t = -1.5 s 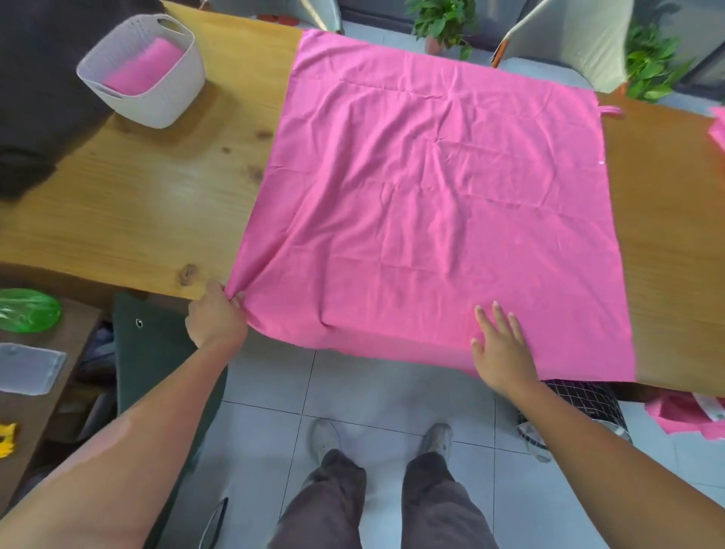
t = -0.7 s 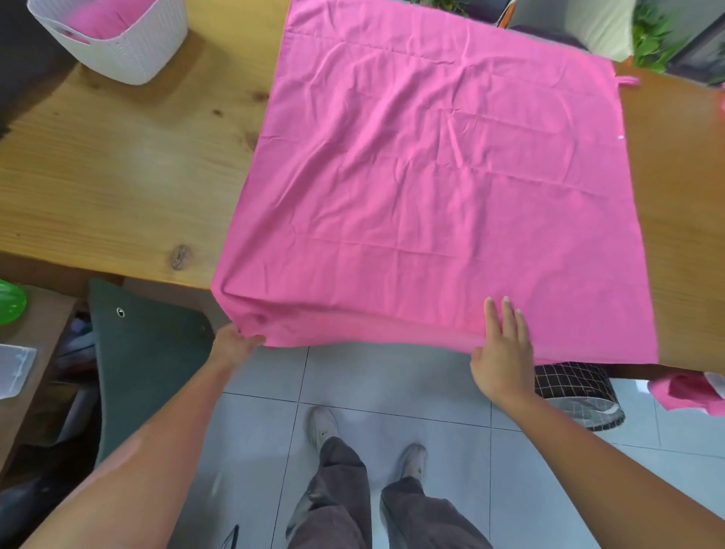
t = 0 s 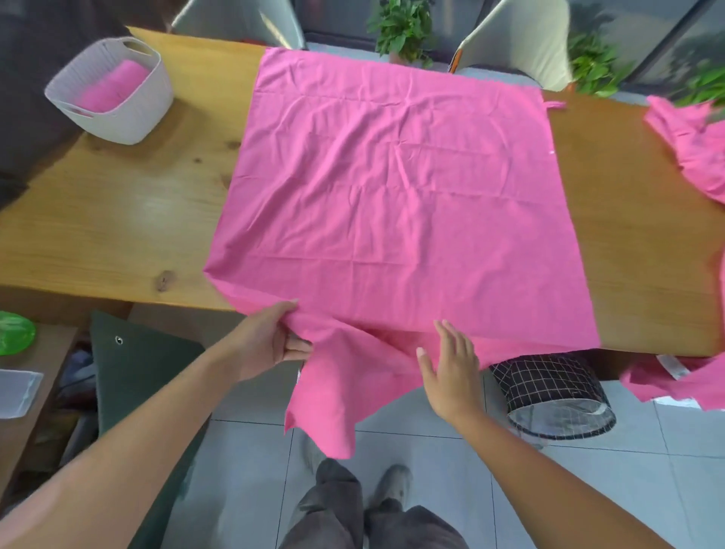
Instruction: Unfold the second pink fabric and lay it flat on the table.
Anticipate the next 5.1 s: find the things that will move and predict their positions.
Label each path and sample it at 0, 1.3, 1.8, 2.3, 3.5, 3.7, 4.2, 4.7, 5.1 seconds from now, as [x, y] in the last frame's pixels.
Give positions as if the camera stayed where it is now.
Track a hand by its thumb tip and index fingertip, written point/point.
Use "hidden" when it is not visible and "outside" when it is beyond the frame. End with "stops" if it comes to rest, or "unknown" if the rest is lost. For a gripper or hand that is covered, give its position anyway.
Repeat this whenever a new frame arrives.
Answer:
pink rectangular fabric with loop and white tag: [402, 226] [406, 211] [420, 194] [413, 187] [412, 199] [409, 197] [402, 206] [416, 173] [420, 152]
left hand: [300, 300]/[312, 318] [370, 300]/[374, 296] [372, 157]/[369, 161] [357, 88]/[350, 97] outside outside outside outside outside
right hand: [421, 349]/[438, 325] [442, 382]/[446, 377] [387, 330]/[420, 319] [382, 287]/[406, 272] [413, 319]/[423, 318] [449, 324]/[446, 316] [564, 189]/[570, 199] [721, 75]/[721, 74] [604, 16]/[617, 34]

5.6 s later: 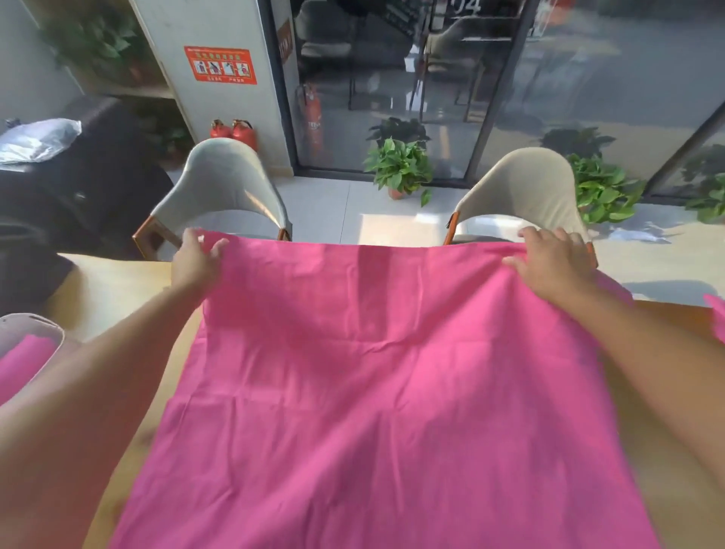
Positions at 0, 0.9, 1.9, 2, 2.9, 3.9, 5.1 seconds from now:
pink rectangular fabric with loop and white tag: [391, 402] [393, 465] [407, 487] [407, 484] [387, 490] [424, 500] [444, 529]
left hand: [220, 243]/[204, 238] outside outside outside outside outside outside
right hand: [508, 258]/[528, 244] outside outside outside outside outside outside

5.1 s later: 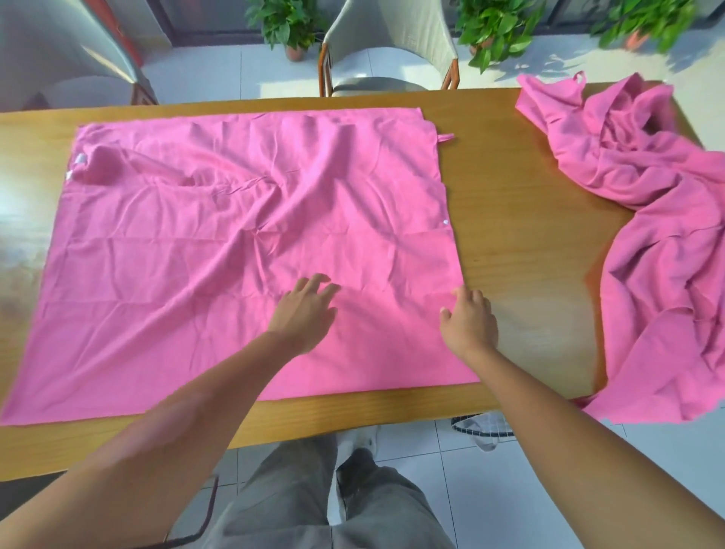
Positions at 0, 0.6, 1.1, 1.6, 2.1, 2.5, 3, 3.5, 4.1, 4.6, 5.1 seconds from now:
pink rectangular fabric with loop and white tag: [255, 255] [252, 248] [272, 239] [275, 234] [275, 232] [275, 230] [268, 238] [263, 235] [256, 239] stops
left hand: [331, 302]/[334, 283] [298, 140]/[299, 134] [320, 120]/[311, 114] [310, 109]/[303, 115] [304, 104]/[299, 108] [306, 109]/[287, 118] [245, 123]/[230, 131] [205, 104]/[188, 117] [162, 123]/[148, 129] [130, 144]/[118, 138] [80, 131]/[81, 132]
right hand: [447, 306]/[455, 293] [427, 178]/[437, 172] [430, 132]/[432, 143] [433, 111]/[434, 114] [423, 110]/[425, 116] [368, 112]/[372, 102] [305, 129]/[309, 113] [300, 134]/[298, 112] [242, 132]/[240, 114] [224, 133]/[230, 118] [225, 119]/[227, 118]

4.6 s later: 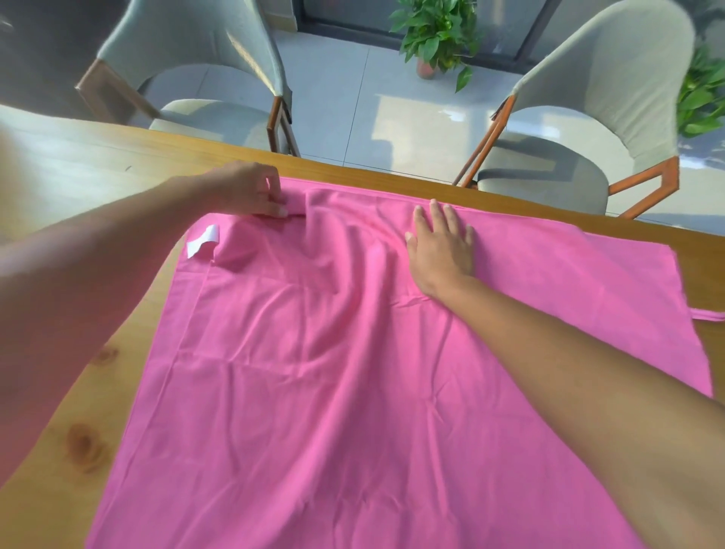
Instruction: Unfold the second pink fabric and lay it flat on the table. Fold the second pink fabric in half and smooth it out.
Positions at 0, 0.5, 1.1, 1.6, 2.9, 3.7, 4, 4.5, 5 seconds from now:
pink rectangular fabric with loop and white tag: [419, 396] [423, 398] [425, 390] [422, 386] [394, 393] [436, 422] [422, 446] [422, 538] [433, 540]
left hand: [285, 216]/[271, 203] [228, 186]/[227, 184] [202, 175]/[194, 182] [207, 161]/[196, 166] [167, 279]/[146, 294] [143, 463]/[116, 443] outside/[118, 524] outside outside
right hand: [411, 231]/[419, 206] [412, 206]/[414, 205] [411, 200]/[414, 199] [417, 188]/[420, 190] [256, 236]/[238, 201] [324, 417]/[338, 362] outside/[424, 488] outside outside

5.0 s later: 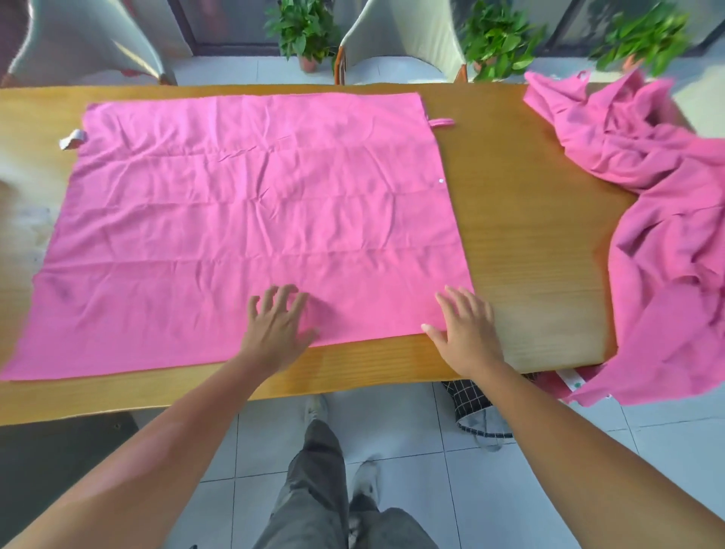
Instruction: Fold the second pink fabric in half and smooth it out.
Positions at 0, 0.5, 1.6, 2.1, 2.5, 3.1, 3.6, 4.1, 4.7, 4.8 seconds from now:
pink rectangular fabric with loop and white tag: [255, 226] [259, 222] [247, 214] [257, 168] [288, 163] [269, 145] [225, 138] [215, 138] [227, 152] [227, 149]
left hand: [317, 331]/[307, 299] [223, 364]/[245, 339] [118, 309]/[132, 291] [153, 144]/[159, 158] [156, 82]/[145, 67] [100, 194]/[84, 212] [63, 204]/[49, 218] [65, 174]/[64, 188] [79, 126]/[84, 120] [88, 122]/[90, 117]
right hand: [426, 324]/[438, 295] [423, 342]/[396, 317] [405, 281]/[392, 261] [361, 115]/[362, 123] [369, 76]/[368, 62] [245, 196]/[248, 176] [204, 206]/[218, 184] [146, 129]/[157, 123] [137, 117]/[140, 117] [131, 109]/[132, 109]

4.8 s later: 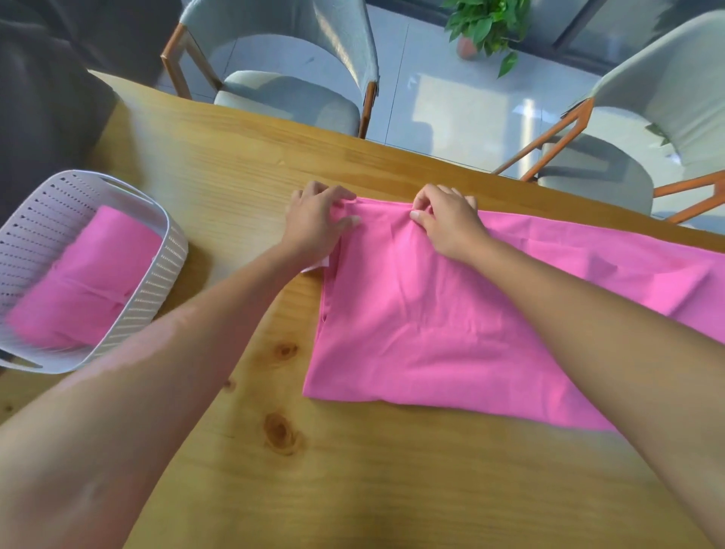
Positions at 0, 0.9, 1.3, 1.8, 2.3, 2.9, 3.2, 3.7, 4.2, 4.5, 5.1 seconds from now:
pink rectangular fabric with loop and white tag: [538, 317] [522, 305] [516, 309] [523, 303] [516, 300] [547, 303] [576, 309] [582, 293] [562, 297] [575, 312] [539, 314]
left hand: [356, 216]/[352, 200] [349, 192]/[347, 178] [478, 228]/[472, 213] [484, 200]/[473, 195] [577, 223]/[561, 213] [696, 260]/[676, 247] [708, 252]/[710, 253] [716, 284]/[724, 264] [718, 358]/[715, 322] outside [638, 431]/[661, 393]
right hand: [414, 208]/[416, 210] [488, 233]/[506, 237] [606, 275]/[616, 272] [656, 227]/[666, 217] outside outside outside outside outside outside outside

